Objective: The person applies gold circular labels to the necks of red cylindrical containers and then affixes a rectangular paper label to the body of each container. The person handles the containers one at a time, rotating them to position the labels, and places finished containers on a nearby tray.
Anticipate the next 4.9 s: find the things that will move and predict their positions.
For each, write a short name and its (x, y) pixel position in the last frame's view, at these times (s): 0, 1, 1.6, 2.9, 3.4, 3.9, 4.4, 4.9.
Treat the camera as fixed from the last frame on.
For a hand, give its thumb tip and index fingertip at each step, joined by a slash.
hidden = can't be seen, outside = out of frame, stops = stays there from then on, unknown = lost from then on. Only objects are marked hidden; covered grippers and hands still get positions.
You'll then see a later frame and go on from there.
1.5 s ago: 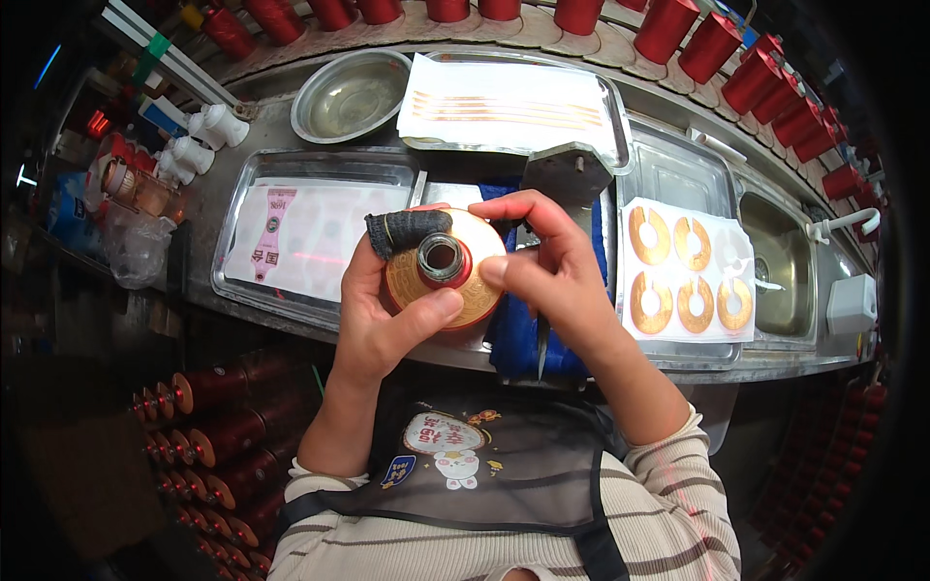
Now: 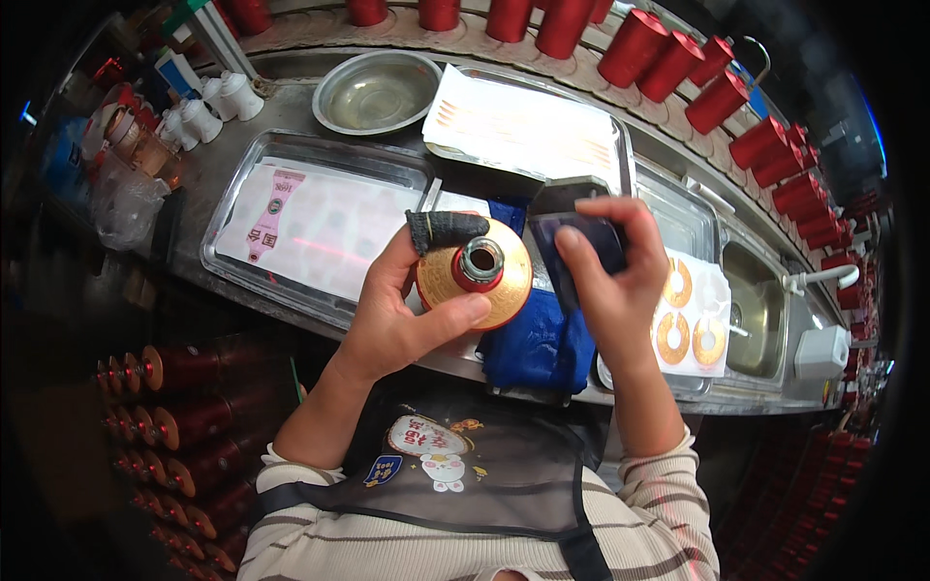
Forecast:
red bottle with gold shoulder: (472, 283) (495, 259) (502, 259) (501, 260) (498, 262) (488, 260) (483, 266) (476, 267)
dark blue scraper: (570, 247) (536, 282) (538, 293) (542, 298) (534, 304) (480, 345) (568, 241) (565, 250)
left hand: (487, 311)/(473, 219) (531, 295)/(480, 210) (544, 293)/(479, 223) (535, 315)/(456, 210) (531, 311)/(481, 217) (531, 297)/(470, 219) (512, 310)/(460, 218) (502, 325)/(473, 231)
right hand: (560, 232)/(575, 208) (535, 310)/(521, 290) (536, 314)/(514, 299) (524, 307)/(527, 288) (520, 317)/(517, 294) (494, 363)/(465, 349) (551, 227)/(567, 205) (552, 232)/(567, 211)

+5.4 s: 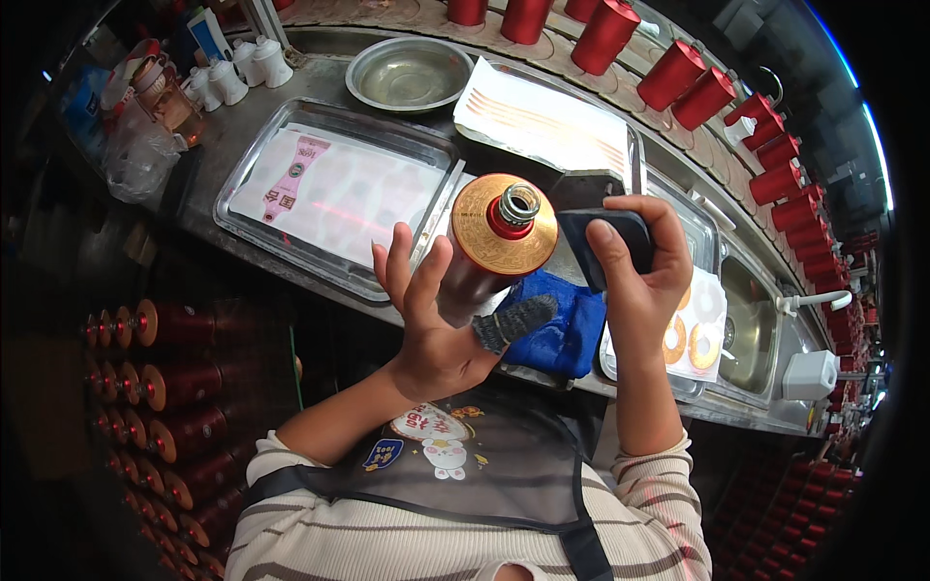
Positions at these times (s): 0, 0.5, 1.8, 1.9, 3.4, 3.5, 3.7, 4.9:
red bottle with gold shoulder: (491, 250) (520, 252) (516, 229) (512, 228) (574, 287) (574, 283) stops
dark blue scraper: (600, 243) (592, 205) (550, 280) (529, 280) (607, 364) (605, 360) (619, 370) (640, 379)
left hand: (518, 316)/(496, 246) (535, 304)/(509, 195) (546, 267)/(494, 191) (546, 272)/(500, 192) (620, 261)/(552, 215) (622, 261)/(551, 214) (551, 244)/(497, 193) (387, 257)/(380, 230)
right hand: (588, 226)/(606, 208) (568, 193)/(576, 175) (547, 316)/(533, 294) (541, 305)/(526, 284) (591, 316)/(596, 279) (594, 314)/(597, 279) (615, 319)/(617, 286) (643, 318)/(648, 285)

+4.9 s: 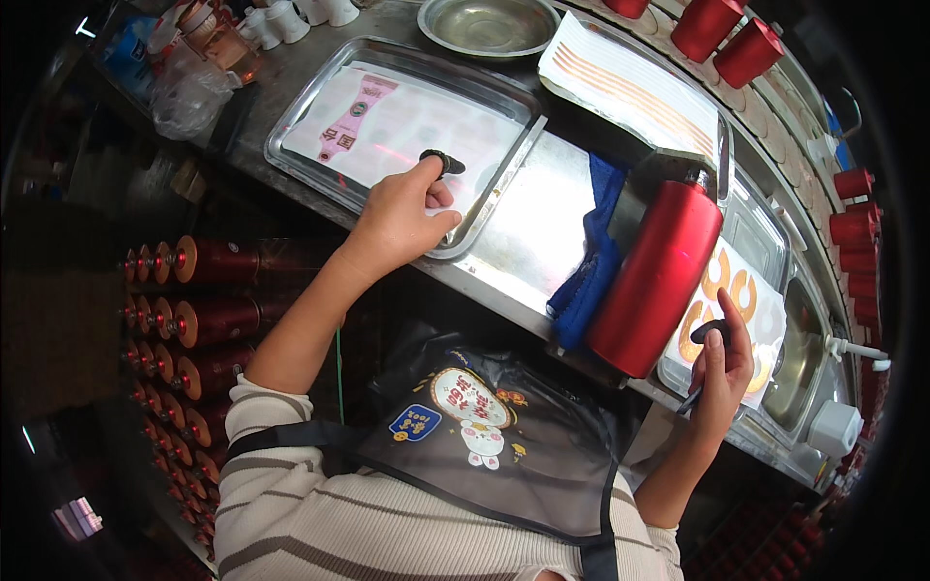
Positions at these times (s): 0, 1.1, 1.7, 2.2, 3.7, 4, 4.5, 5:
dark blue scraper: (692, 395) (698, 384) (727, 320) (696, 354) (678, 521) (641, 489) (721, 409) (640, 388)
white backing sheet: (400, 141) (381, 26) (695, 339) (669, 231) (711, 490) (656, 448) hidden hidden
pink printed body label: (356, 115) hidden (740, 207) (731, 181) (469, 56) (499, 138) (663, 304) (641, 287)
left hand: (450, 213)/(446, 183) outside (511, 354)/(622, 287) (639, 132)/(570, 64) (467, 1)/outside (503, 79)/(522, 18) (695, 297)/(743, 184) (692, 220)/(708, 176)
right hand: (711, 331)/(721, 295) (715, 321)/(726, 283) (744, 233)/(678, 197) (717, 277)/(718, 232) (705, 514)/(711, 504) (654, 487)/(654, 482) (751, 368)/(782, 338) (629, 339)/(699, 273)

